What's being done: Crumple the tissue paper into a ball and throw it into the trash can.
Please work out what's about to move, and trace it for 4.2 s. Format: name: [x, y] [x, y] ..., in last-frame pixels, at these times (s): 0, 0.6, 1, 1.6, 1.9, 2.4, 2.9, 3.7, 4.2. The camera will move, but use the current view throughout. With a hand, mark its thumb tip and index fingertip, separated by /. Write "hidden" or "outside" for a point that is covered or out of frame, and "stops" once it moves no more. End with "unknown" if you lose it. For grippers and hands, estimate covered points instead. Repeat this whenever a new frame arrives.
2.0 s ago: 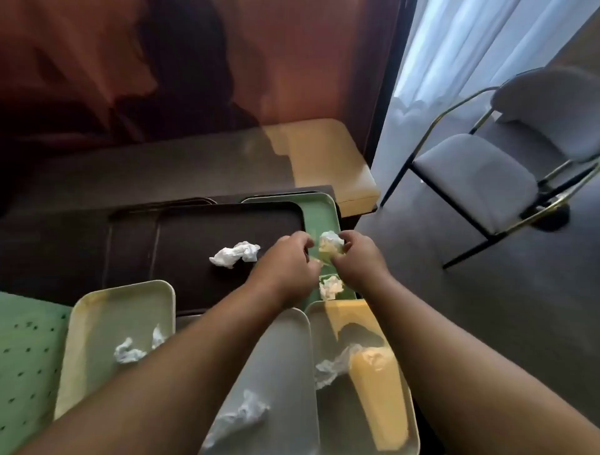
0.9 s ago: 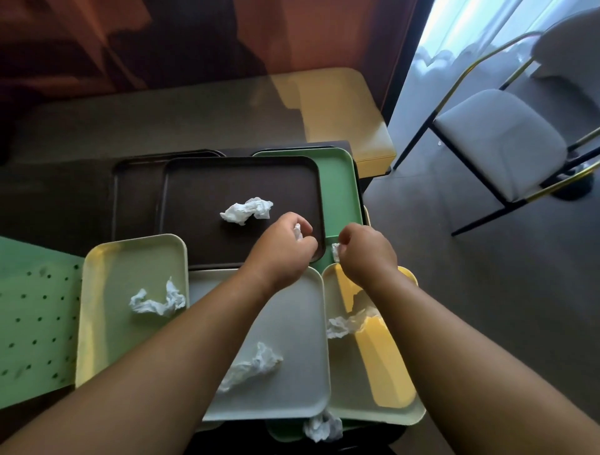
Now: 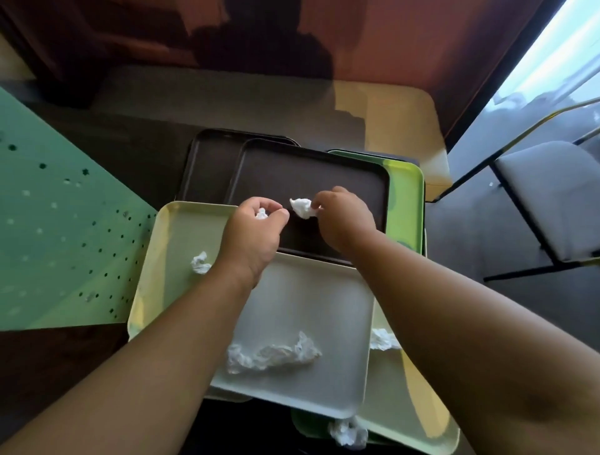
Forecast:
crumpled white tissue: [201, 264] [201, 264] [194, 274] hidden hidden hidden hidden hidden hidden
long twisted white tissue: [274, 355] [274, 355] [274, 355] [274, 355] [320, 326] hidden hidden hidden hidden
long twisted white tissue: [384, 340] [384, 340] [384, 340] [384, 340] [384, 340] [392, 336] [403, 334] hidden hidden
crumpled white tissue: [349, 432] [349, 432] [349, 432] [349, 432] [349, 432] [349, 432] [349, 432] [352, 433] outside
left hand: [285, 210]/[283, 211] [165, 261]/[177, 231] [152, 263]/[149, 271] [240, 308]/[246, 299] [308, 323]/[294, 316] [361, 350]/[383, 338] [422, 347]/[416, 357] [374, 414]/[378, 415] outside
right hand: [325, 211]/[313, 199] [223, 264]/[214, 252] [211, 266]/[205, 264] [270, 361]/[275, 329] [333, 347]/[326, 344] [401, 349]/[410, 322] [405, 369]/[424, 375] [367, 442]/[366, 449] outside

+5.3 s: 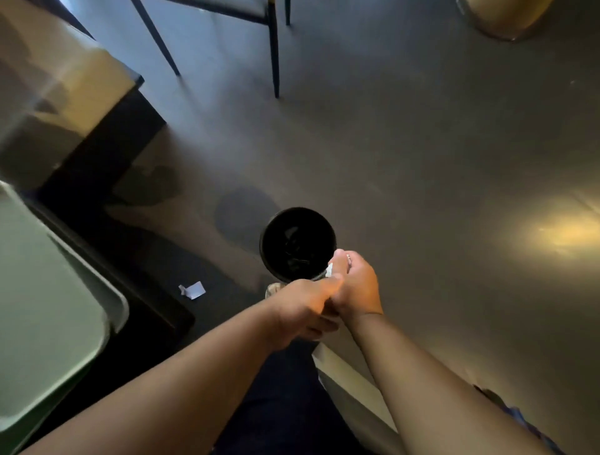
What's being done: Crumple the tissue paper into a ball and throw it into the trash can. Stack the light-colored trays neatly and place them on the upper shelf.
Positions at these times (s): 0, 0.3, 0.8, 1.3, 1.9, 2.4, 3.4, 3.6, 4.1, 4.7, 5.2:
crumpled white tissue: [331, 268] [318, 277] hidden hidden hidden hidden hidden hidden hidden hidden hidden
small beige tray: [37, 310] [37, 310] [37, 310] [37, 310] [37, 310] [37, 310] outside outside outside outside outside
left hand: [346, 269]/[345, 311] [322, 302]/[336, 293] [308, 278]/[305, 253] [275, 244]/[270, 213] [6, 322]/[20, 250] [0, 344]/[10, 287] outside outside outside outside outside
right hand: [338, 254]/[334, 275] [326, 263]/[318, 278] [324, 218]/[331, 226] [294, 202]/[284, 222] [65, 257]/[98, 231] [69, 272]/[85, 257] outside outside outside outside outside

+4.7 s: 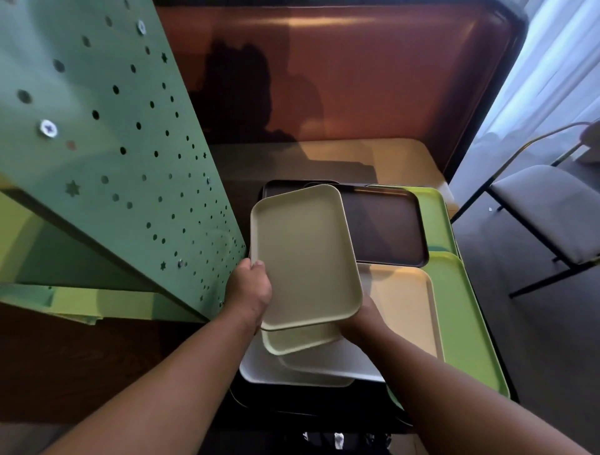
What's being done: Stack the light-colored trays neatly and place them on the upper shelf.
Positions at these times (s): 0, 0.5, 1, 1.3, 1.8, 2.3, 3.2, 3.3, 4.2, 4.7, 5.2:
small beige tray: [306, 257] [336, 247] [377, 252] [397, 255] [391, 272] [367, 276] [358, 310] [357, 310] [365, 226] [360, 219] [360, 217]
small beige tray: [300, 338] [391, 241] [387, 325] [409, 326] hidden hidden hidden hidden hidden hidden hidden
large white tray: [370, 324] [370, 324] [370, 324] [370, 324] [370, 324] [370, 324] [370, 324] [370, 324] [364, 272] [359, 261] [360, 259]
left hand: [257, 260]/[267, 266] [287, 244]/[296, 250] [338, 253]/[349, 263] [365, 266]/[361, 254] [341, 225]/[332, 228] [312, 244]/[314, 248] [311, 310]/[297, 300] [301, 307]/[278, 283] [316, 226]/[300, 219] [314, 220]/[302, 217] [313, 215]/[295, 203]
right hand: [328, 306]/[329, 302] [400, 277]/[393, 273] [447, 266]/[434, 275] [455, 279]/[454, 271] [450, 281]/[441, 263] [420, 250]/[421, 249] [420, 306]/[412, 299] [419, 306]/[424, 293] [416, 227]/[423, 223] [407, 224]/[423, 213] [405, 222]/[420, 209]

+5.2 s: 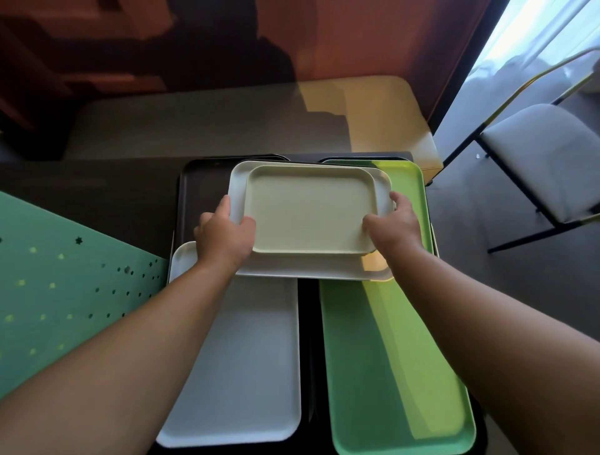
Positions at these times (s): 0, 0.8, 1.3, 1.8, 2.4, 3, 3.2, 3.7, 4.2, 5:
small beige tray: [310, 209] [351, 230] [380, 264] [419, 320] [440, 333] [441, 329] [432, 330] [395, 322] [341, 312] [335, 291]
large white tray: [312, 263] [324, 306] [373, 369] [434, 453] [462, 441] [473, 443] [470, 451] outside [365, 441] [347, 401]
dark brown tray: hidden [309, 309] [357, 376] hidden hidden hidden hidden hidden hidden hidden
green tray: [394, 352] [394, 352] [394, 352] [394, 352] [341, 357] [334, 365] [322, 338] [283, 246] hidden hidden
green tray: [405, 186] [405, 186] [405, 186] [405, 186] [405, 186] [405, 186] [405, 186] [405, 186] [405, 186] [417, 235]
left hand: [245, 215]/[222, 195] [224, 188]/[230, 196] [347, 296]/[339, 270] [392, 326]/[372, 284] [325, 355]/[322, 340] [309, 331]/[304, 322] [299, 321]/[295, 309] [301, 298]/[315, 297] [298, 298]/[288, 285] [299, 276]/[294, 259]
right hand: [367, 217]/[389, 193] [416, 266]/[421, 257] [428, 323]/[427, 305] [468, 339]/[453, 308] [493, 352]/[472, 318] [500, 345]/[471, 310] [493, 344]/[465, 309] [451, 317]/[452, 278] [385, 301]/[397, 267] [427, 275]/[438, 266]

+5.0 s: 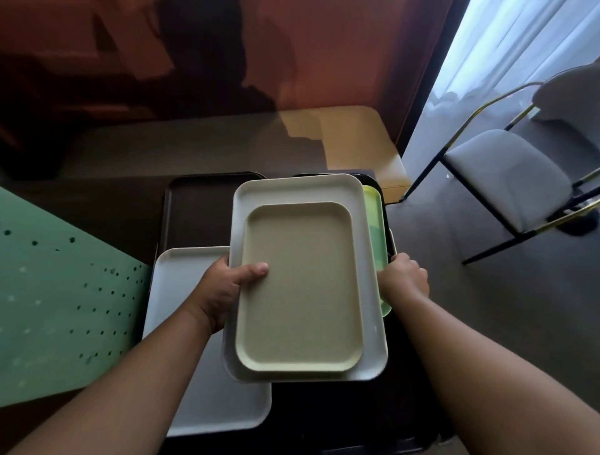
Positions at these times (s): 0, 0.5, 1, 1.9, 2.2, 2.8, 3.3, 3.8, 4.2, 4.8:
small beige tray: [299, 286] [284, 298] [259, 276] [221, 302] [238, 308] [277, 292] [270, 307] [259, 305] [259, 295] [261, 296]
large white tray: [305, 375] [293, 391] [274, 371] [226, 409] [242, 413] [273, 390] [268, 399] [255, 397] [178, 306] [183, 300]
green tray: [375, 239] [376, 247] [359, 257] hidden hidden hidden hidden hidden hidden hidden
large white tray: [202, 338] [202, 338] [202, 338] [202, 338] [202, 338] [192, 345] [180, 348] [140, 336] [110, 286] hidden
left hand: [265, 270]/[264, 260] [249, 278]/[252, 267] [215, 259]/[221, 252] [156, 248]/[167, 246] [179, 262]/[189, 255] [167, 356]/[151, 322] [145, 346]/[144, 330] [121, 291]/[129, 290] [128, 264]/[144, 269] [151, 241]/[202, 262]
right hand: [385, 274]/[396, 266] [393, 261]/[392, 257] [390, 264]/[371, 265] [273, 285]/[280, 281] [284, 306]/[295, 292] [303, 306]/[316, 283] [301, 317]/[310, 295] [284, 318]/[301, 293] [282, 298]/[291, 277] [297, 290]/[293, 285]

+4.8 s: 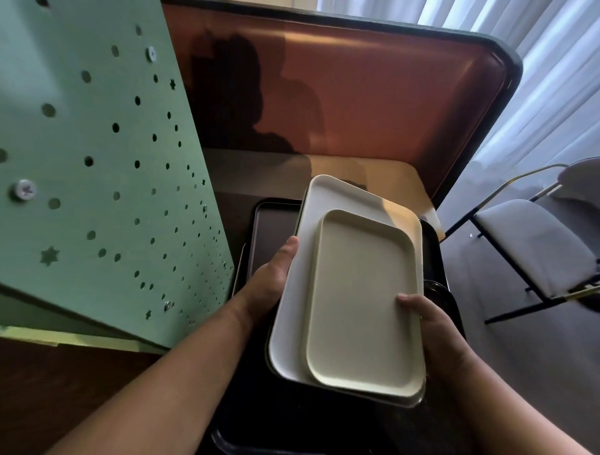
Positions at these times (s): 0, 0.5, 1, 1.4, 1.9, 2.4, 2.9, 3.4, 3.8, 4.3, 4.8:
small beige tray: [366, 302] [378, 311] [379, 308] [387, 301] [405, 294] [439, 312] [477, 325] [497, 284] outside hidden hidden
large white tray: [296, 296] [315, 300] [314, 297] [318, 285] [329, 271] [354, 290] [391, 310] [397, 292] [540, 252] hidden hidden
dark brown tray: hidden hidden hidden hidden hidden hidden [453, 414] [477, 376] [536, 267] hidden hidden
green tray: hidden hidden hidden hidden hidden hidden [454, 422] [478, 384] [533, 279] hidden hidden
green tray: hidden hidden hidden hidden hidden hidden [454, 428] [479, 392] [531, 289] hidden hidden
large white tray: hidden hidden hidden hidden hidden [393, 402] [451, 432] [488, 404] [596, 334] hidden hidden
dark brown tray: [274, 235] [274, 235] [294, 255] [303, 247] [342, 225] [378, 257] [436, 280] [509, 309] [581, 337] outside hidden
left hand: [296, 241]/[321, 266] [262, 300]/[243, 282] [253, 286]/[242, 280] [253, 266]/[250, 260] [303, 257]/[307, 257] [356, 273]/[362, 282] [407, 303]/[417, 324] [428, 276]/[446, 297] [526, 177]/[577, 224] unknown
right hand: [395, 302]/[377, 301] [409, 311]/[385, 312] [408, 310]/[386, 310] [422, 304]/[396, 297] [444, 301]/[418, 296] [473, 313]/[439, 306] [503, 323]/[482, 330] [535, 284]/[498, 277] outside/[582, 151] unknown

